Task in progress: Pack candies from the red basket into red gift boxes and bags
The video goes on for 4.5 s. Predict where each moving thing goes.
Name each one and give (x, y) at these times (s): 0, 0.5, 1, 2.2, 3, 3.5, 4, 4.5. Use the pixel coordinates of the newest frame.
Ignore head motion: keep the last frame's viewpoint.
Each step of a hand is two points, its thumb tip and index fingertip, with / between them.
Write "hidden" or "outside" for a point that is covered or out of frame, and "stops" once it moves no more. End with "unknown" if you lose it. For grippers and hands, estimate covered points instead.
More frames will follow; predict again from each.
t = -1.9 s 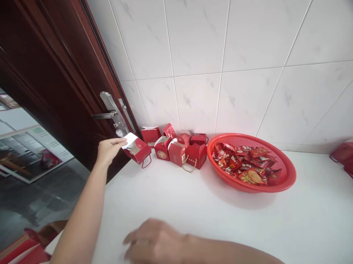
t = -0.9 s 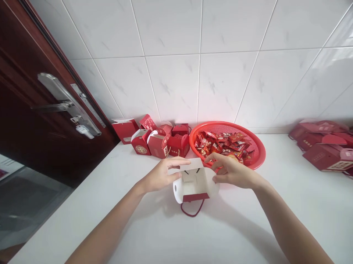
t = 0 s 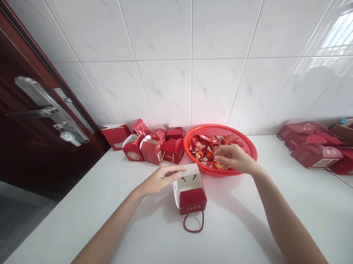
handful of red-wrapped candies: hidden hidden (200, 140) (195, 136) stops
left hand: (183, 174)/(188, 171) (184, 160)/(189, 160) (197, 145)/(197, 138) (201, 138)/(196, 133) stops
right hand: (215, 158)/(216, 161) (208, 152)/(210, 145) (206, 150)/(200, 141) (209, 145)/(204, 144) (206, 139)/(209, 143) (207, 134)/(209, 137) (201, 145)/(207, 147) (201, 149)/(206, 149)

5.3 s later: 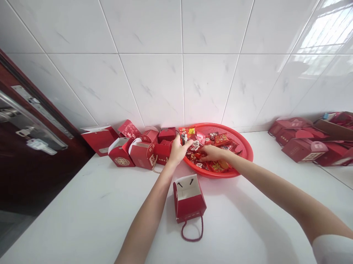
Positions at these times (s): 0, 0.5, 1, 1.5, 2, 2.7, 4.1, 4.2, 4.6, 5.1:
left hand: (195, 140)/(190, 135) (194, 140)/(190, 135) (195, 140)/(190, 137) (194, 141)/(191, 136) (194, 141)/(191, 137) (196, 143)/(192, 138) (195, 142)/(192, 138) (195, 142)/(192, 138) (191, 135)/(190, 134) (188, 135)/(188, 146)
right hand: (201, 160)/(199, 158) (203, 146)/(198, 145) (200, 141)/(198, 137) (201, 142)/(198, 138) (201, 143)/(197, 139) (201, 144)/(197, 139) (200, 148)/(196, 141) (199, 149)/(195, 142) (194, 146)/(192, 141) (190, 151)/(190, 140)

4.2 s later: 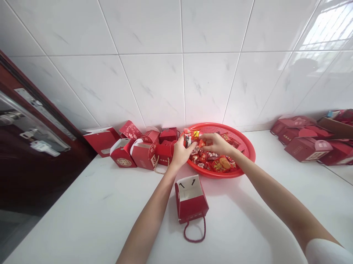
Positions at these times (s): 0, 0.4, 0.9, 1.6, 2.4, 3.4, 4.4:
handful of red-wrapped candies: (192, 139) (188, 135) (192, 137) (198, 178) (203, 184) (201, 191) (197, 195)
left hand: (196, 142)/(193, 138) (192, 135)/(190, 135) (189, 135)/(189, 146) (190, 170)/(191, 175) (193, 176)/(188, 173) (184, 191)/(184, 191) (192, 213)/(197, 189)
right hand: (200, 149)/(196, 142) (195, 147)/(193, 141) (191, 152)/(191, 140) (210, 200)/(211, 208) (216, 206)/(220, 209) (216, 200)/(213, 205) (207, 186)/(201, 188)

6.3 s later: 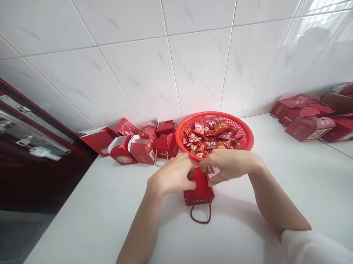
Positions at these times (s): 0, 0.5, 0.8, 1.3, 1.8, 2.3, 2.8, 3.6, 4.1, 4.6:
red gift box with cord handles: (199, 188) (198, 187) (198, 187) (197, 188) (197, 190) (197, 191) (199, 195) (209, 199) stops
right hand: (210, 183)/(209, 179) (207, 183)/(205, 180) (207, 182)/(203, 178) (209, 180)/(204, 179) (210, 185)/(201, 187) (209, 186)/(198, 187) (212, 187)/(204, 188) (214, 191)/(208, 185) (214, 192)/(207, 185) (213, 194)/(207, 178)

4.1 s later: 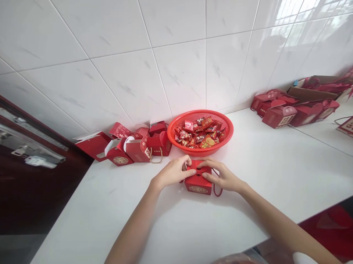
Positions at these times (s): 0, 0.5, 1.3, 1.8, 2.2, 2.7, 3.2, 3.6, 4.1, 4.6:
red gift box with cord handles: (199, 180) (199, 179) (201, 177) (204, 179) (201, 178) (199, 177) (203, 176) (192, 177) (191, 174) (199, 172)
left hand: (196, 171)/(189, 168) (196, 171)/(189, 170) (189, 164)/(192, 162) (188, 171)/(186, 173) (184, 164)/(179, 165) (176, 160)/(177, 161) (190, 161)/(192, 160) (189, 163)/(193, 158) (186, 163)/(187, 146) (196, 172)/(193, 162)
right hand: (202, 174)/(197, 170) (202, 176)/(197, 165) (210, 163)/(214, 172) (216, 166)/(221, 171) (226, 158)/(229, 164) (232, 158)/(228, 159) (202, 163)/(203, 163) (187, 163)/(200, 162) (187, 156)/(194, 162) (186, 154)/(195, 158)

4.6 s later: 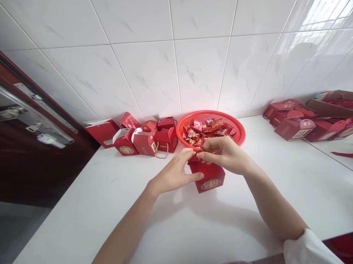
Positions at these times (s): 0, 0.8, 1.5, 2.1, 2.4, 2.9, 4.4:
red gift box with cord handles: (207, 175) (208, 179) (206, 178) (209, 180) (208, 178) (245, 162) (265, 140)
left hand: (204, 174)/(201, 163) (208, 182)/(208, 167) (206, 182)/(202, 171) (209, 184)/(206, 174) (206, 171)/(206, 164) (195, 148)/(179, 163) (204, 167)/(190, 168)
right hand: (198, 155)/(206, 160) (202, 169)/(204, 170) (199, 171)/(202, 166) (202, 161)/(206, 165) (203, 157)/(212, 156) (244, 124)/(255, 129) (247, 148)/(246, 149)

